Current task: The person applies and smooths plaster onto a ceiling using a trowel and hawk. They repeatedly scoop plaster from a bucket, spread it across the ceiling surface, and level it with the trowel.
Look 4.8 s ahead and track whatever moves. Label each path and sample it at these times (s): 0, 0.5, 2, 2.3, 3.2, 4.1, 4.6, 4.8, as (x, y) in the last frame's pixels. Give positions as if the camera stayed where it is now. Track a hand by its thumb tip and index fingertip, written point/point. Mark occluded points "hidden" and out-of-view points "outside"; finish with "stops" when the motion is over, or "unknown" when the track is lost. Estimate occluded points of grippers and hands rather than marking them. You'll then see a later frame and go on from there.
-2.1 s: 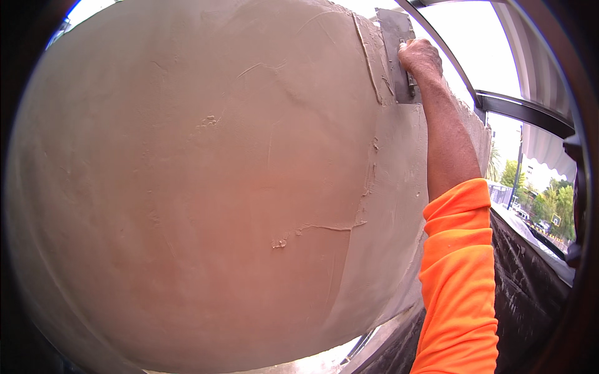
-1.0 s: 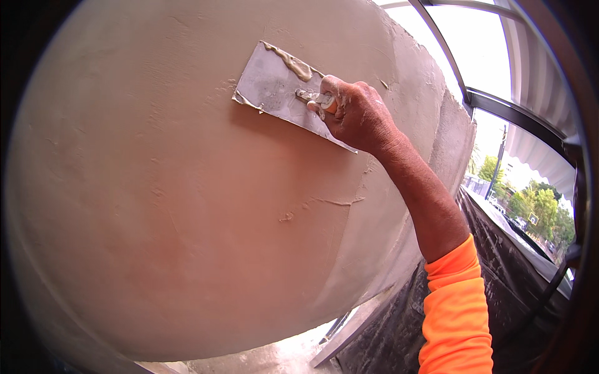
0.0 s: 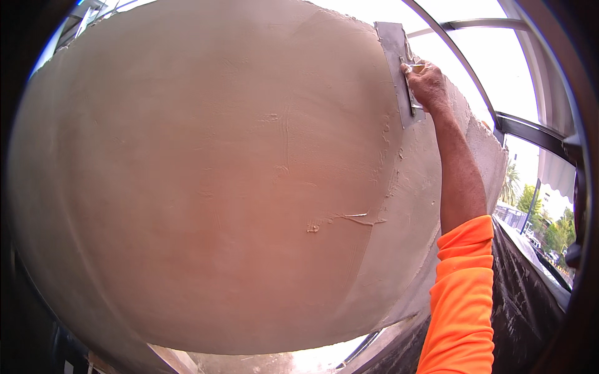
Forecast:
rectangular steel plastering trowel: (400, 73) (303, 97) (295, 267) (284, 330) (279, 362) (311, 316) (207, 287) (204, 311)
left hand: outside outside outside outside outside outside outside/(147, 373) outside
right hand: (401, 65)/(411, 69) (316, 98)/(323, 87) (300, 285)/(305, 280) (294, 344)/(299, 341) (297, 358)/(291, 359) (315, 318)/(313, 323) (207, 300)/(218, 304) (206, 326)/(215, 328)

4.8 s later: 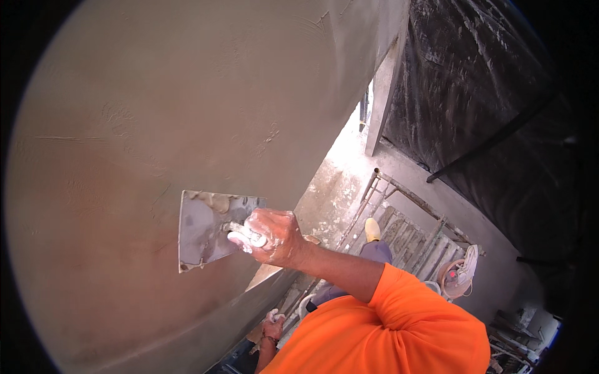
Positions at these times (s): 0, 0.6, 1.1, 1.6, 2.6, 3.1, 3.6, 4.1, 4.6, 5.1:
rectangular steel plastering trowel: (222, 227) (311, 204) (297, 173) (393, 158) (307, 216) (295, 205) (308, 211) (287, 221) (301, 224) (293, 202)
left hand: (283, 316)/(277, 311) (301, 340)/(295, 338) (290, 330)/(284, 326) (296, 306)/(289, 302) (443, 317)/(438, 321) (426, 313)/(422, 317) (400, 300)/(393, 304) (438, 314)/(436, 318) (417, 316)/(412, 318) (419, 313)/(414, 317)
right hand: (243, 237)/(252, 227) (318, 187)/(316, 195) (308, 167)/(308, 172) (380, 188)/(387, 189) (315, 225)/(311, 216) (310, 212)/(307, 203) (321, 222)/(315, 213) (302, 231)/(299, 223) (310, 233)/(304, 225) (309, 216)/(306, 207)

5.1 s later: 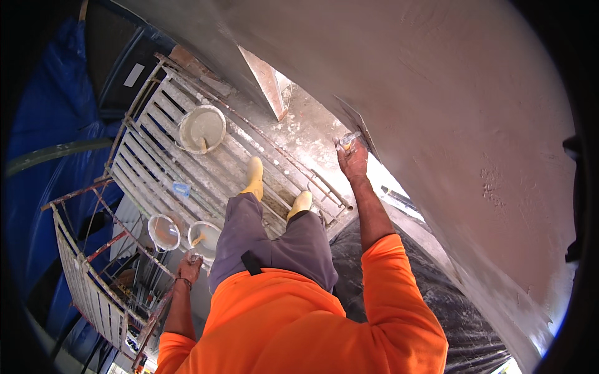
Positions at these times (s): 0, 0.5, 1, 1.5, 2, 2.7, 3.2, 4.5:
rectangular steel plastering trowel: (356, 129) (445, 173) hidden (384, 200) (414, 199) (560, 289) (483, 285) (479, 265)
left hand: (200, 258)/(195, 251) (234, 229)/(228, 218) (238, 210)/(233, 199) (213, 245)/(208, 234) (224, 240)/(219, 229) (255, 198)/(249, 187) (247, 211)/(240, 208) (237, 204)/(233, 203)
right hand: (335, 144)/(345, 142) (416, 196)/(426, 195) (526, 294)/(523, 303) (375, 204)/(383, 203) (399, 209)/(408, 207) (525, 307)/(531, 302) (458, 292)/(471, 288) (463, 269)/(476, 258)

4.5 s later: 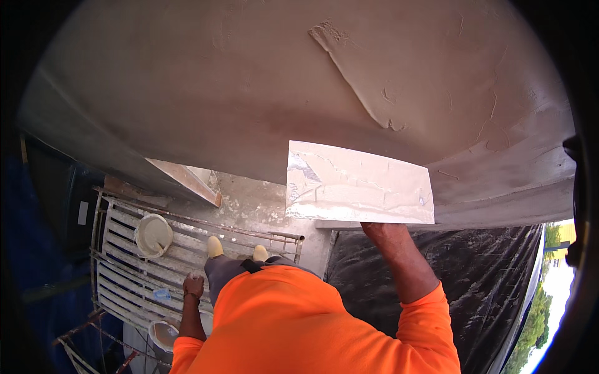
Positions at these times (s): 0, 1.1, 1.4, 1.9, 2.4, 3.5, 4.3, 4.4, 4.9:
rectangular steel plastering trowel: (358, 184) (289, 195) (299, 183) (362, 119) hidden (249, 144) (245, 197) (243, 197) (227, 177)
left hand: (200, 277)/(197, 278) (201, 329)/(199, 330) (203, 317)/(199, 318) (200, 268)/(198, 268) (205, 258)/(203, 258) (191, 280)/(188, 282) (185, 295)/(183, 296) (182, 299)/(180, 300) (184, 328)/(182, 328)
right hand: (351, 199)/(345, 182) (284, 207)/(290, 200) (293, 201)/(298, 192) (340, 167)/(362, 164) unknown

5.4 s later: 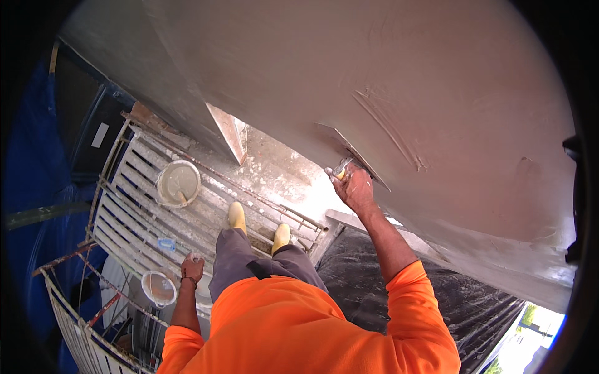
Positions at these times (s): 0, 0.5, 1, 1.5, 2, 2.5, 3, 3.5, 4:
rectangular steel plastering trowel: (351, 156) (475, 135) hidden (365, 140) (449, 130) hidden (442, 234) (371, 213) (378, 201)
left hand: (201, 259)/(198, 258) (209, 221)/(206, 220) (224, 220)/(220, 218) (207, 239)/(204, 237) (206, 212)/(203, 210) (217, 211)/(212, 207) (214, 228)/(208, 226) (223, 257)/(218, 255) (196, 286)/(190, 284)
right hand: (329, 175)/(343, 176) (438, 175)/(449, 180) unknown

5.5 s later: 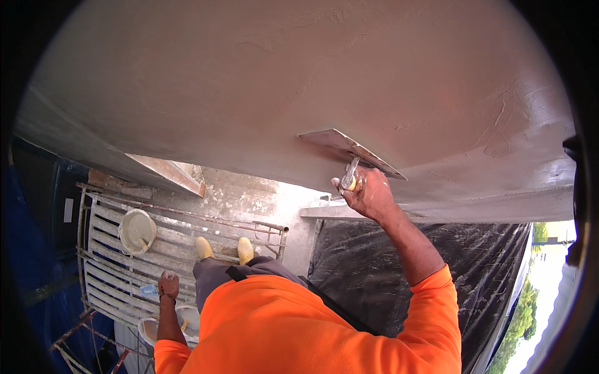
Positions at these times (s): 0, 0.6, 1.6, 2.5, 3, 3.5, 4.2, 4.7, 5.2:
rectangular steel plastering trowel: (352, 154) hidden hidden (287, 194) (198, 213) (111, 260) (143, 276) (149, 272) (147, 254)
left hand: (176, 276)/(172, 275) (185, 254)/(180, 250) (197, 230)/(190, 228) (192, 237)/(188, 240) (172, 249)/(171, 250) (125, 266)/(126, 266) (138, 284)/(141, 276) (149, 278)/(150, 272) (148, 251)/(149, 248)

